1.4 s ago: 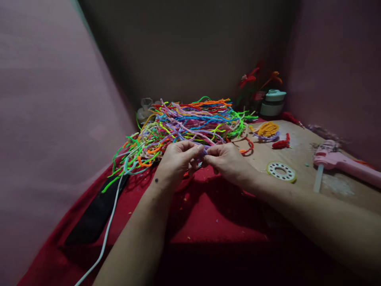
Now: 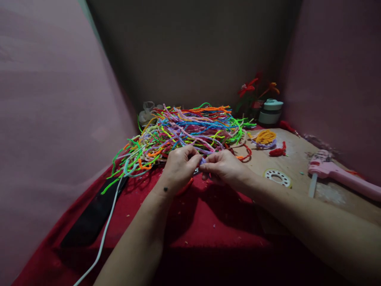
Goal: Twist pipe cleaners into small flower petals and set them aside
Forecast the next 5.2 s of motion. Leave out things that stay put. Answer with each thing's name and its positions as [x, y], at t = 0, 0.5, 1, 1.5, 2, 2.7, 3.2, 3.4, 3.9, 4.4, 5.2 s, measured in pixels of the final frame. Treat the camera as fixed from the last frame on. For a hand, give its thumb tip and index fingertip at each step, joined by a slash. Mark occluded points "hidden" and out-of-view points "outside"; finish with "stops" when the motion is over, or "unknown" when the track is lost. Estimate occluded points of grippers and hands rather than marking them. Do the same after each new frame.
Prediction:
purple pipe cleaner petal: [202, 162] [208, 151] [207, 152] [210, 172] [204, 157] [211, 153] [217, 148] [217, 146] [218, 146] [222, 148] [205, 158]
left hand: [201, 157]/[200, 162] [208, 160]/[200, 168] [204, 160]/[206, 165] [207, 157]/[209, 161] [204, 156]/[205, 158] [207, 158]/[202, 169] [196, 143]/[195, 150] [215, 151]/[214, 156] [224, 158]/[221, 161] [225, 176]/[219, 182] [205, 153]/[206, 152]
right hand: [199, 167]/[205, 175] [203, 153]/[206, 161] [203, 154]/[206, 162] [199, 165]/[206, 171] [202, 165]/[205, 171] [205, 149]/[212, 158] [212, 141]/[215, 147] [214, 140]/[215, 143] [212, 143]/[214, 148] [217, 137]/[219, 140] [203, 163]/[202, 164]

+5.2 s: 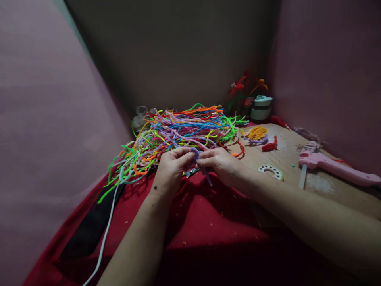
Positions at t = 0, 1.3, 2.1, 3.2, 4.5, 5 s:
purple pipe cleaner petal: [198, 159] [201, 165] [198, 156] [192, 159] [207, 151] [207, 152]
left hand: [197, 154]/[199, 153] [197, 153]/[200, 157] [195, 149]/[193, 152] [201, 159]/[199, 162] [205, 159]/[202, 161] [206, 160]/[201, 164]
right hand: [196, 164]/[195, 165] [197, 166]/[203, 170] [200, 154]/[200, 152] [201, 153]/[199, 157] [205, 149]/[207, 153] [202, 146]/[207, 153]

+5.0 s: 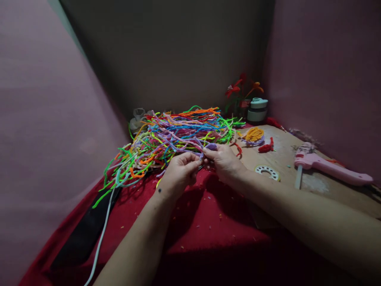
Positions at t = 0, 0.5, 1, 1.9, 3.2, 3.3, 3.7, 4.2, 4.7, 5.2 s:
purple pipe cleaner petal: [204, 154] [200, 153] [196, 160] [198, 153] [204, 150] [202, 152] [191, 164] [198, 154] [201, 151] [202, 149]
left hand: [204, 163]/[199, 166] [195, 153]/[195, 155] [194, 152]/[193, 157] [201, 158]/[197, 158] [200, 160]/[200, 166] [196, 157]/[197, 161] [191, 161]/[195, 167] [195, 156]/[200, 162] [196, 163]/[199, 165] [197, 163]/[200, 167]
right hand: [200, 149]/[205, 155] [196, 154]/[204, 159] [196, 155]/[203, 161] [197, 156]/[199, 161] [201, 157]/[205, 162] [200, 156]/[203, 161] [197, 161]/[196, 166] [198, 155]/[202, 158] [201, 155]/[204, 158] [195, 152]/[199, 156]

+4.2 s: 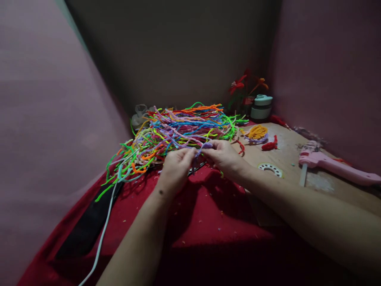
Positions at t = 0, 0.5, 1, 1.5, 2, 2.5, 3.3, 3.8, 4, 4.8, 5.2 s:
purple pipe cleaner petal: [201, 150] [204, 147] [204, 145] [195, 153] [192, 156] [192, 159] [192, 153] [189, 153] [189, 153] [197, 162] [194, 149]
left hand: [198, 152]/[202, 158] [198, 159]/[201, 161] [200, 159]/[203, 163] [198, 150]/[199, 149] [192, 151]/[193, 156] [190, 151]/[192, 154] [190, 146]/[190, 148] [193, 147]/[190, 155] [193, 149]/[191, 156] [204, 161]/[199, 167] [194, 154]/[191, 158]
right hand: [201, 151]/[205, 154] [203, 151]/[206, 154] [198, 148]/[201, 152] [195, 157]/[200, 162] [196, 166]/[201, 170] [197, 168]/[202, 173] [197, 164]/[202, 170] [194, 164]/[198, 172] [194, 166]/[198, 172] [203, 144]/[200, 146] [210, 135]/[205, 140]

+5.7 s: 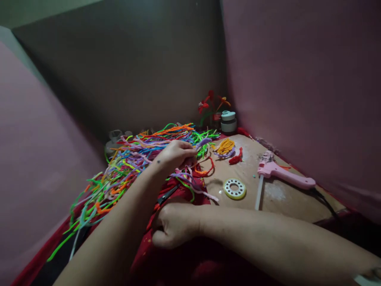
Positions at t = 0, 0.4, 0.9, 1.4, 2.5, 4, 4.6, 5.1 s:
purple pipe cleaner petal: [201, 145] [227, 152] stops
long purple pipe cleaner: hidden hidden hidden [169, 175] [134, 169] [140, 149] [167, 147] [173, 150]
red and yellow scissors: [162, 200] [162, 200] [162, 200] [162, 200] [162, 200] [162, 200] [161, 203] [152, 182]
left hand: [201, 153]/[197, 160] [212, 139]/[210, 144] [159, 174]/[163, 171] [156, 177]/[159, 177] [83, 170]/[84, 171] [146, 188]/[144, 193] [156, 209]/[156, 204] [150, 198]/[158, 183]
right hand: [155, 240]/[162, 241] [158, 239]/[159, 238] [168, 189]/[168, 188] [178, 177]/[179, 176] [169, 167]/[171, 176] [160, 184]/[160, 182] [166, 173]/[170, 172] [167, 172]/[170, 170]

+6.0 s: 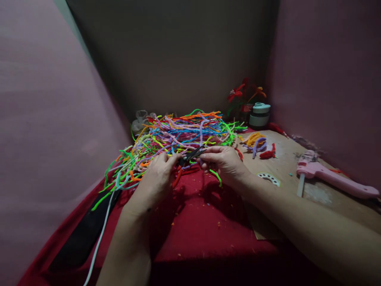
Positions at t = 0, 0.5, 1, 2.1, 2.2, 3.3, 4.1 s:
long purple pipe cleaner: [201, 135] [205, 135] [207, 134] [166, 144] [166, 142] [161, 142] [167, 145]
red and yellow scissors: [182, 161] [185, 161] [180, 160] hidden hidden [180, 184] [180, 184]
left hand: [176, 168]/[183, 157] [180, 168]/[186, 159] [177, 170]/[182, 165] [191, 156]/[184, 161] [190, 155]/[184, 161] [182, 156]/[181, 165] [182, 156]/[176, 168]
right hand: [200, 157]/[199, 156] [201, 156]/[203, 157] [204, 153]/[205, 152] [189, 179]/[192, 180] [188, 178]/[192, 179] [187, 173]/[191, 180] [189, 174]/[193, 181]

